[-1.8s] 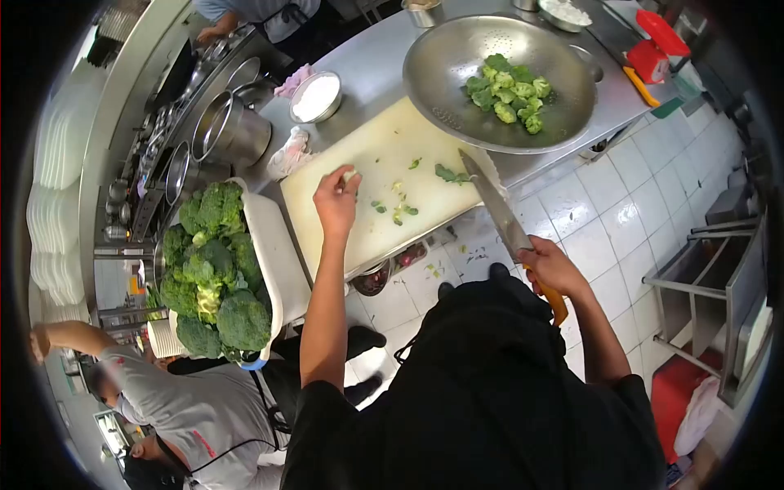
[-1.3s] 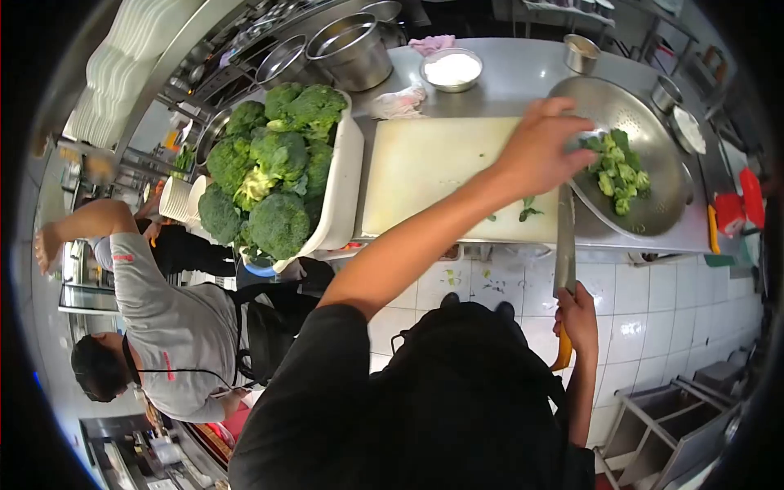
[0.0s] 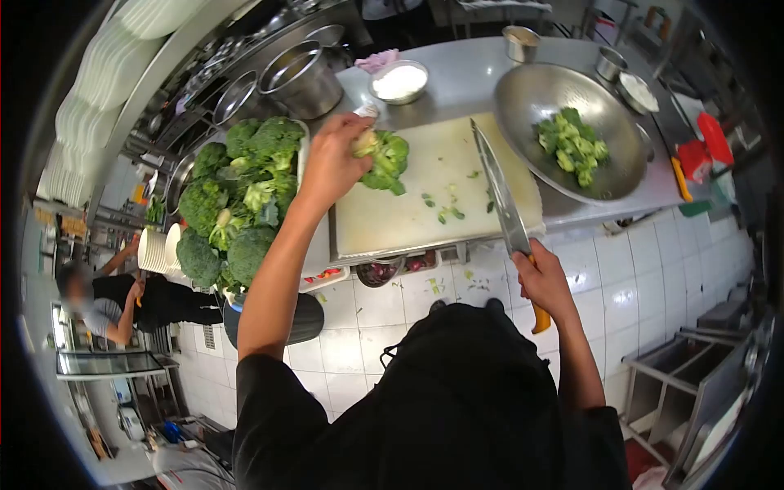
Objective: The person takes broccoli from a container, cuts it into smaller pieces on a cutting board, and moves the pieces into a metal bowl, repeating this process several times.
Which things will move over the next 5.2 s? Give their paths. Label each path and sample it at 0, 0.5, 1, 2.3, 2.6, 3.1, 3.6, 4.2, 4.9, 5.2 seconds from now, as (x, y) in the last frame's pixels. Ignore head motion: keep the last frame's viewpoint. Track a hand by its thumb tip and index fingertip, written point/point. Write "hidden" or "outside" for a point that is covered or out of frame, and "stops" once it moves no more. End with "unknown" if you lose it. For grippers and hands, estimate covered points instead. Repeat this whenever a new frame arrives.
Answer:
large knife with yellow handle: (512, 224) (490, 220) (475, 237) (480, 224) (500, 225) (476, 230) (473, 218) (497, 223) (479, 233) (484, 230)
small broccoli head with pale stalk: (381, 158) (419, 168) (404, 167) (410, 165) (407, 165) (410, 167) (409, 165) (411, 171) stops
left hand: (366, 153)/(368, 122) (411, 158)/(390, 142) (409, 178)/(383, 167) (413, 181)/(386, 162) (403, 177)/(382, 160) (405, 182)/(388, 157) (402, 183)/(392, 156) (398, 180)/(393, 152) (390, 191)/(396, 160) (391, 192)/(403, 162)
right hand: (517, 255)/(518, 261) (498, 245)/(503, 249) (486, 262)/(492, 262) (492, 245)/(496, 239) (515, 249)/(518, 242) (490, 251)/(493, 244) (483, 231)/(489, 237) (506, 237)/(509, 237) (490, 249)/(494, 246) (491, 241)/(496, 243)

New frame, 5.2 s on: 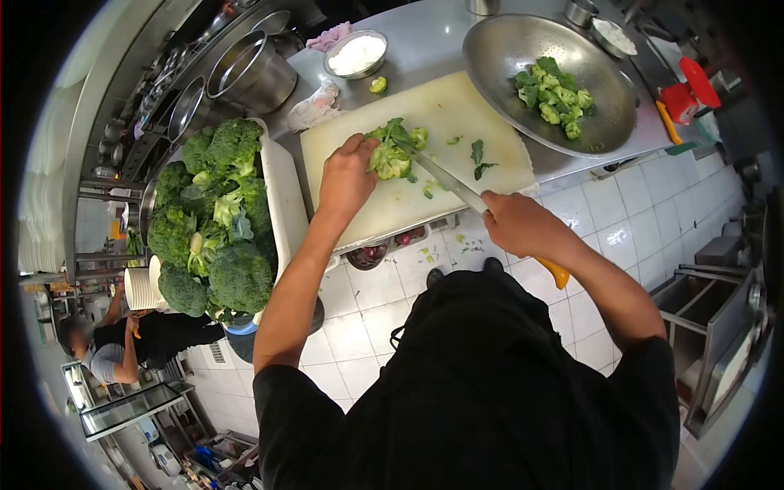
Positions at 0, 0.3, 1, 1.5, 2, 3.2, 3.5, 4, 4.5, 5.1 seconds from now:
large knife with yellow handle: (478, 203) (477, 191) (511, 190) (502, 209) (489, 206) (494, 201) (502, 212) (476, 204) (476, 201) (490, 197)
left hand: (368, 176)/(375, 141) (366, 175)/(376, 144) (373, 165)/(377, 136) (382, 170)/(383, 148) (377, 167)/(377, 145) (374, 159)/(370, 132) (371, 164)/(372, 138) (369, 162)/(359, 133) (371, 163)/(366, 131) (373, 166)/(369, 133)
right hand: (489, 215)/(493, 215) (494, 206)/(487, 203) (524, 199)/(528, 200) (516, 222)/(521, 221) (501, 219)/(500, 224) (505, 216)/(508, 208) (518, 229)/(520, 224) (495, 222)/(496, 217) (496, 219)/(491, 208) (502, 207)/(505, 208)

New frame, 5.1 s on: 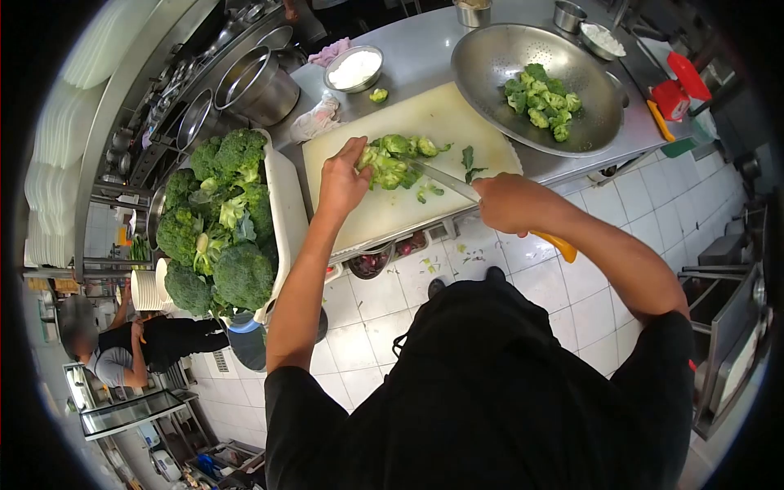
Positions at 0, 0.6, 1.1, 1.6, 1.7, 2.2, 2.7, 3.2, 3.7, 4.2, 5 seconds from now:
large knife with yellow handle: (475, 196) (474, 218) (463, 214) (455, 207) (454, 207) (465, 199) (461, 210) (469, 198) (463, 202) (441, 217) (441, 228)
small broccoli head with pale stalk: (386, 164) (380, 172) (368, 169) (364, 171) (368, 169) (365, 172) (369, 178) (370, 176) (371, 180) (360, 172) (365, 189)
left hand: (367, 172)/(363, 141) (361, 184)/(362, 159) (345, 184)/(354, 159) (340, 179)/(349, 160) (343, 179)/(354, 160) (339, 186)/(352, 162) (338, 192)/(364, 169) (338, 195)/(360, 173) (342, 201)/(358, 176) (352, 187)/(337, 163) (356, 202)/(346, 180)
right hand: (485, 204)/(490, 206) (489, 229)/(492, 225) (476, 225)/(479, 220) (468, 217)/(473, 214) (469, 220)/(471, 213) (473, 207)/(477, 203) (472, 221)/(474, 217) (480, 209)/(486, 205) (473, 214)/(478, 212) (457, 235)/(465, 233) (451, 239)/(461, 247)

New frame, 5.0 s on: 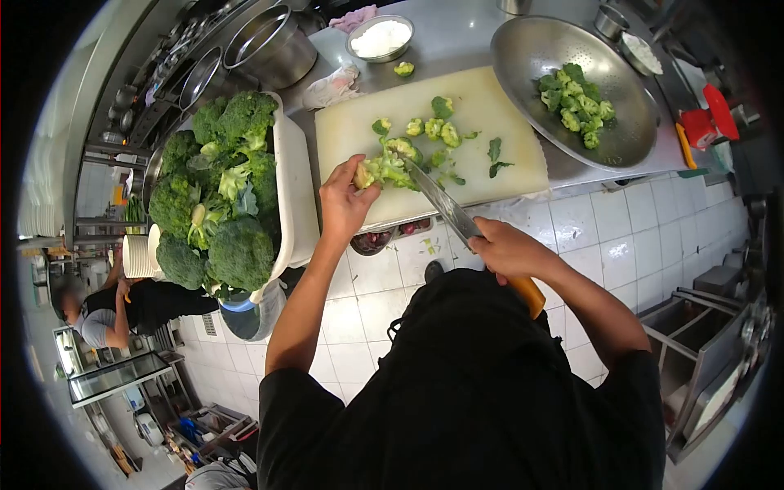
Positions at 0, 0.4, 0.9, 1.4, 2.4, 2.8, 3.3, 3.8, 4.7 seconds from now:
large knife with yellow handle: (463, 224) (466, 224) (465, 205) (483, 201) (493, 240) (493, 240) (496, 243) (497, 213) (471, 234)
small broccoli head with pale stalk: (383, 170) (378, 176) (360, 186) (327, 302) hidden hidden hidden hidden hidden
broccoli crown piece: hidden (405, 160) (405, 160) (405, 160) (408, 156) (409, 161) (430, 172) (371, 163) (395, 176)
left hand: (372, 183)/(363, 157) (375, 195)/(359, 172) (365, 204)/(349, 195) (323, 314)/(328, 309) (406, 168)/(389, 143) (403, 177)/(392, 154) (424, 194)/(424, 163) (369, 175)/(360, 153) (382, 189)/(381, 172)
right hand: (473, 238)/(481, 246) (469, 234)/(467, 233) (475, 221)/(480, 223) (490, 219)/(486, 218) (509, 263)/(518, 265) (507, 259)/(514, 256) (508, 261)/(514, 258) (512, 224)/(515, 231) (486, 246)/(487, 251)

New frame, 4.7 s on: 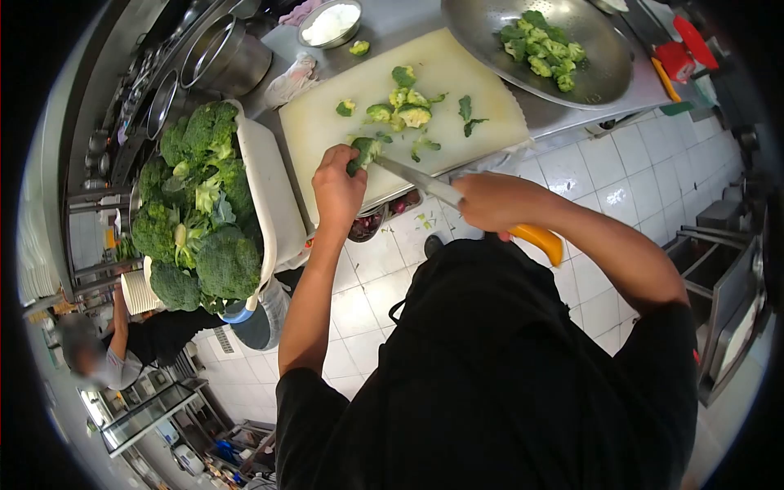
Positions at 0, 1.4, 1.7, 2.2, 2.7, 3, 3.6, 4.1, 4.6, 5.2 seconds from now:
large knife with yellow handle: (453, 197) (438, 209) (429, 197) (452, 173) (447, 207) (437, 204) (463, 188) (541, 180) (517, 155) (524, 143)
broccoli crown piece: (364, 153) (348, 152) (341, 152) (335, 168) (341, 164) (341, 162) (346, 156) hidden hidden hidden
bunch of cut broccoli florets: (403, 110) (403, 110) (403, 110) (403, 110) (403, 110) (403, 110) (403, 110) (403, 110) (407, 108) (403, 80)
left hand: (355, 169)/(350, 152) (345, 162)/(338, 145) (338, 164)/(337, 147) (336, 180)/(333, 154) (346, 184)/(332, 161) (342, 184)/(334, 162) (354, 169)/(334, 132) (430, 71)/(395, 49) (434, 130)/(379, 94) (413, 101)/(384, 70)
right hand: (471, 207)/(474, 212) (458, 221)/(462, 224) (447, 213)/(449, 214) (480, 190)/(475, 185) (464, 218)/(467, 214) (458, 217)/(457, 215) (488, 200)/(490, 196) (552, 200)/(553, 208) (529, 169)/(530, 176) (533, 153)/(533, 159)

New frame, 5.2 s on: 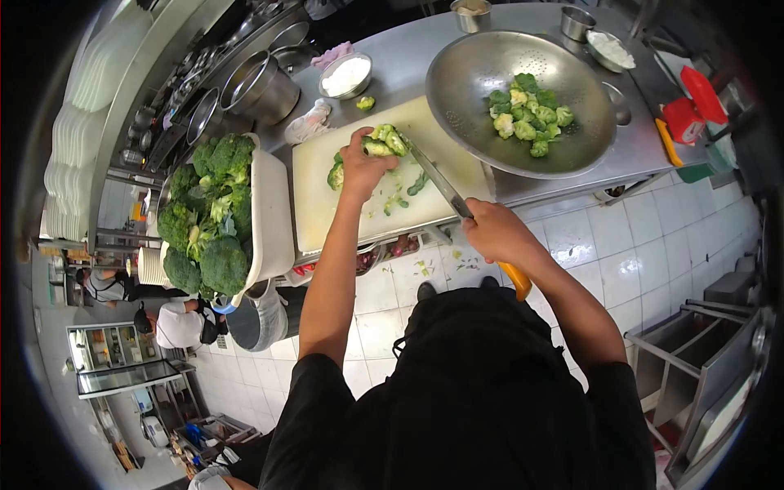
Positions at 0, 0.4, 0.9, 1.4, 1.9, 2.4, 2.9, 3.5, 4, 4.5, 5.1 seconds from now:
large knife with yellow handle: (463, 211) (571, 179) (582, 196) (575, 205) (593, 217) (617, 233) (602, 226) (441, 217) (389, 247) (428, 250) (424, 214)
large broccoli head: (232, 157) (232, 157) (232, 157) (232, 157) (232, 157) (232, 157) (232, 157) (232, 157) (235, 156) (200, 123) (351, 183)
bunch of cut broccoli florets: (385, 142) (510, 95) (526, 110) stops
small broccoli floret: (365, 103) (365, 103) (365, 103) (365, 103) (383, 91) (408, 77) (444, 59) hidden hidden hidden hidden
handful of broccoli florets: (336, 173) (336, 173) (365, 154) (397, 135) (383, 112) hidden hidden hidden hidden hidden hidden
left hand: (390, 162)/(370, 132) (475, 110)/(450, 60) (385, 168)/(353, 135) (398, 157)/(399, 125) (404, 131)/(387, 104) (381, 102)/(369, 96) (447, 64)/(419, 29) (183, 221)/(154, 220) (235, 175)/(238, 132) (186, 132)/(184, 103) (345, 182)/(370, 154)
right hand: (468, 221)/(472, 226) (574, 203)/(572, 202) (584, 231)/(583, 238) (578, 237)/(577, 247) (593, 244)/(591, 251) (614, 259)/(608, 262) (599, 254)/(593, 259) (445, 239)/(444, 243) (393, 277)/(394, 282) (427, 276)/(426, 281) (427, 234)/(429, 240)

